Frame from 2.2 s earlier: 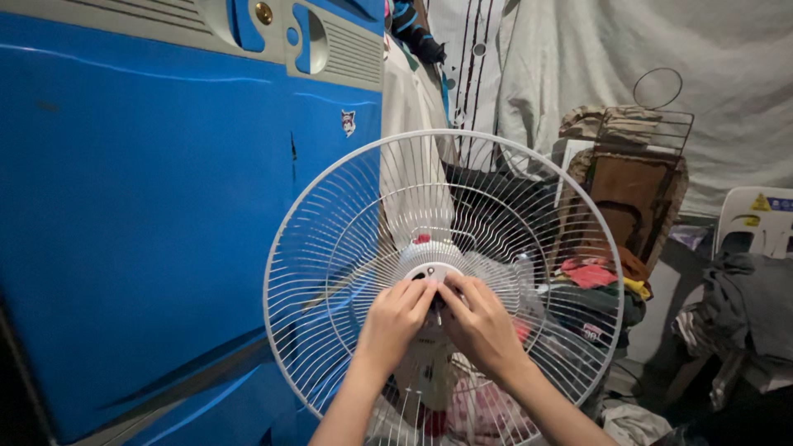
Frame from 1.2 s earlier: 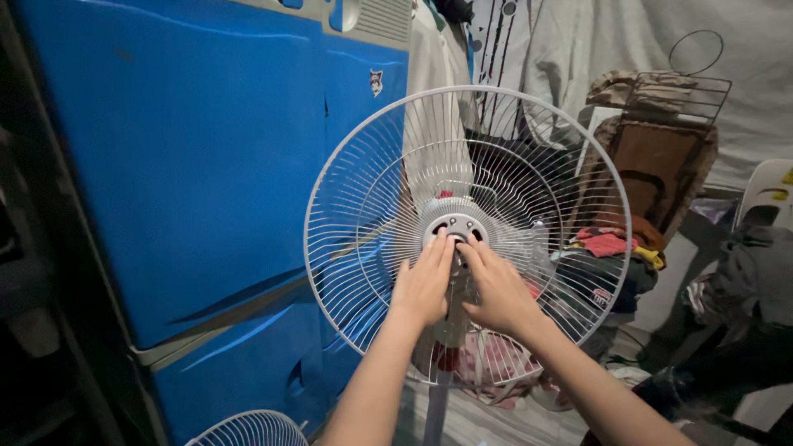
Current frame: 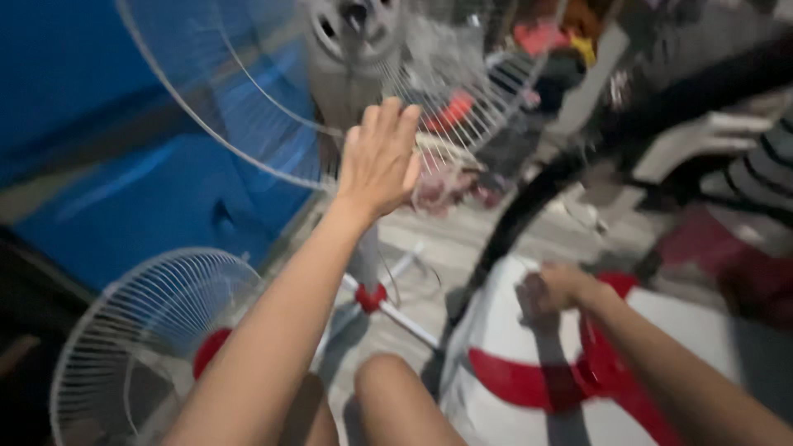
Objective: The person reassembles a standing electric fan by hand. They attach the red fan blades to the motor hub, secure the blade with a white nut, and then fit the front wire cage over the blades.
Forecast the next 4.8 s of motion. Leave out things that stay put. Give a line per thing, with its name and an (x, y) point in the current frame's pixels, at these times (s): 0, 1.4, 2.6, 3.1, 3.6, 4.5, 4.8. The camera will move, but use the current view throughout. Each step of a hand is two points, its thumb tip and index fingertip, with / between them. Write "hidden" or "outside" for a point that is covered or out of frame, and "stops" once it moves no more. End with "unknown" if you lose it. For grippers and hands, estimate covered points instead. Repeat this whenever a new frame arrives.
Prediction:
white plastic ring nut: hidden (499, 131) (328, 38) (353, 31) (355, 26) (365, 38) (361, 32)
white rear wire fan cage: (353, 25) outside stops
left hand: (413, 160)/(413, 113) (486, 126)/(488, 110) (333, 51)/(335, 22) (351, 40)/(351, 12) (352, 40)/(348, 8) (356, 39)/(347, 17) (356, 32)/(346, 10)
right hand: (534, 306)/(523, 290) (503, 166)/(529, 104) (334, 78)/(330, 9) (368, 55)/(353, 0) (369, 42)/outside (361, 56)/(357, 7) (361, 60)/(359, 6)

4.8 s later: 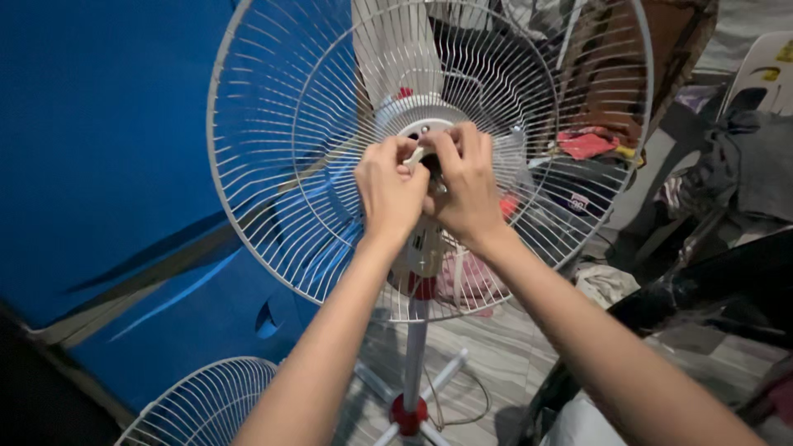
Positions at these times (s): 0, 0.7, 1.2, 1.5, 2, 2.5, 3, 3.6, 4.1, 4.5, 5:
left hand: (419, 163)/(410, 143) (410, 162)/(410, 141) (412, 160)/(417, 144) (418, 153)/(423, 139) (420, 149)/(420, 128) (416, 153)/(414, 132) (413, 194)/(414, 131) (411, 178)/(412, 127) (410, 178)/(412, 131) (406, 176)/(422, 128) (402, 171)/(397, 119)
right hand: (423, 190)/(426, 143) (422, 183)/(424, 140) (434, 194)/(429, 139) (434, 187)/(430, 134) (430, 180)/(427, 136) (429, 181)/(421, 128) (423, 182)/(429, 133) (438, 179)/(430, 130) (441, 173)/(433, 134) (439, 182)/(447, 142) (422, 178)/(407, 140)

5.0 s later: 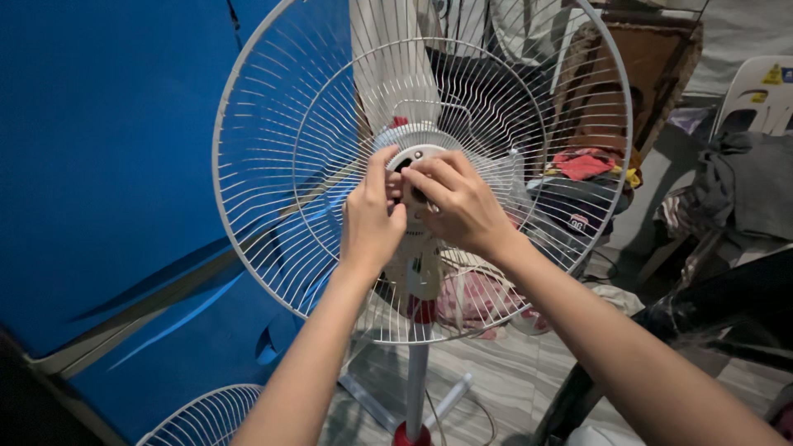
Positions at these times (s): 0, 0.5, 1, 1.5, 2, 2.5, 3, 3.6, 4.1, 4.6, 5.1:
left hand: (400, 201)/(394, 151) (413, 198)/(405, 172) (407, 189)/(398, 182) (410, 193)/(399, 178) (411, 204)/(402, 179) (409, 195)/(402, 173) (409, 189)/(403, 174) (408, 192)/(402, 167) (408, 189)/(407, 168) (409, 191)/(398, 192) (405, 191)/(399, 176)
right hand: (420, 209)/(405, 172) (425, 206)/(426, 154) (441, 197)/(437, 169) (438, 187)/(441, 171) (427, 217)/(408, 163) (421, 209)/(413, 176) (423, 209)/(415, 171) (411, 202)/(429, 166) (404, 196)/(436, 172) (417, 207)/(406, 185) (420, 212)/(406, 176)

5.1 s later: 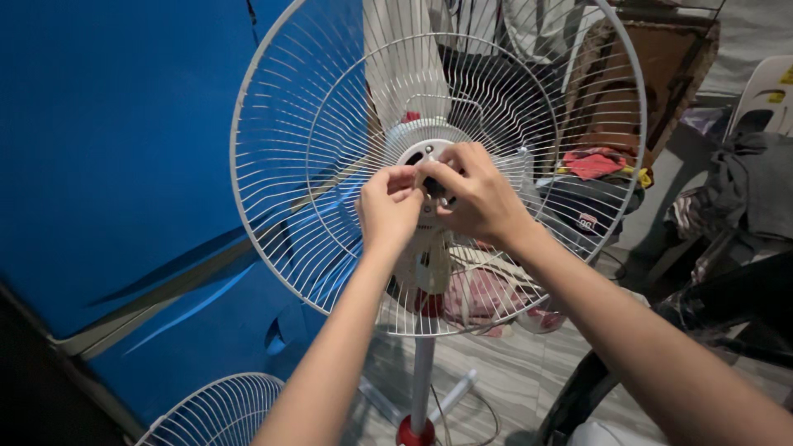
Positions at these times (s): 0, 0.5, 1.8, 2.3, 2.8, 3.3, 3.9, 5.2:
left hand: (420, 185)/(415, 169) (425, 185)/(418, 158) (424, 206)/(419, 154) (423, 180)/(437, 167) (414, 198)/(427, 159) (417, 179)/(431, 148) (410, 201)/(416, 164) (411, 191)/(430, 158)
right hand: (435, 204)/(423, 169) (444, 206)/(432, 166) (416, 180)/(456, 151) (453, 202)/(457, 171) (430, 230)/(447, 226) (450, 197)/(438, 156) (445, 188)/(420, 152) (450, 190)/(436, 150)

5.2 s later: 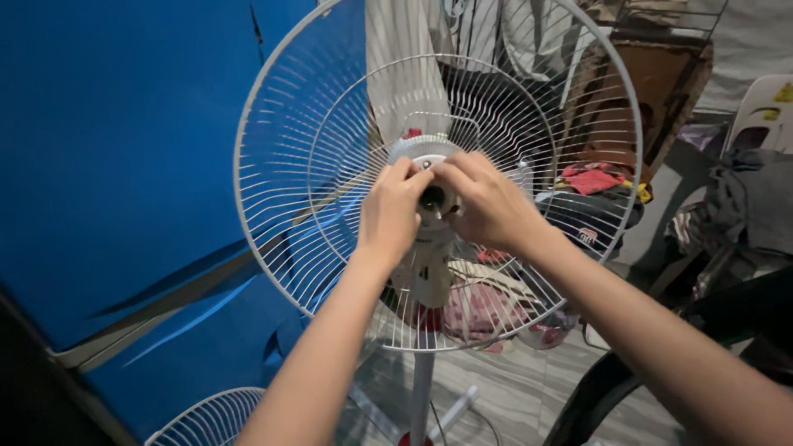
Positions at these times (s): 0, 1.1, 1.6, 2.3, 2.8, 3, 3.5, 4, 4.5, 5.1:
left hand: (412, 208)/(431, 177) (417, 213)/(415, 183) (407, 207)/(417, 176) (401, 207)/(404, 167) (397, 213)/(414, 189) (399, 209)/(416, 181) (407, 219)/(411, 179) (407, 224)/(413, 180) (414, 223)/(410, 186) (412, 205)/(410, 181)
right hand: (451, 208)/(437, 169) (451, 223)/(439, 178) (459, 224)/(430, 171) (446, 219)/(434, 176) (457, 225)/(449, 175) (447, 216)/(422, 172) (442, 206)/(415, 177) (440, 212)/(426, 178) stops

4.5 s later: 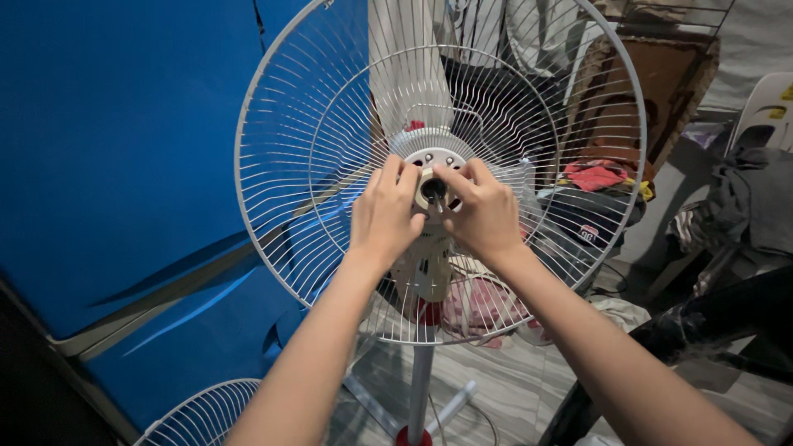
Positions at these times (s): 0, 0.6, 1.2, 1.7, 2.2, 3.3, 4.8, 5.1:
left hand: (420, 216)/(417, 178) (418, 198)/(417, 173) (417, 205)/(417, 180) (424, 197)/(429, 176) (433, 204)/(431, 175) (422, 201)/(424, 179) (420, 204)/(421, 183) (421, 237)/(420, 177)
right hand: (446, 210)/(436, 170) (447, 206)/(436, 169) (442, 205)/(437, 170) (444, 207)/(440, 168) (441, 207)/(438, 168) (432, 202)/(435, 179) (430, 199)/(442, 170) (450, 234)/(438, 173)

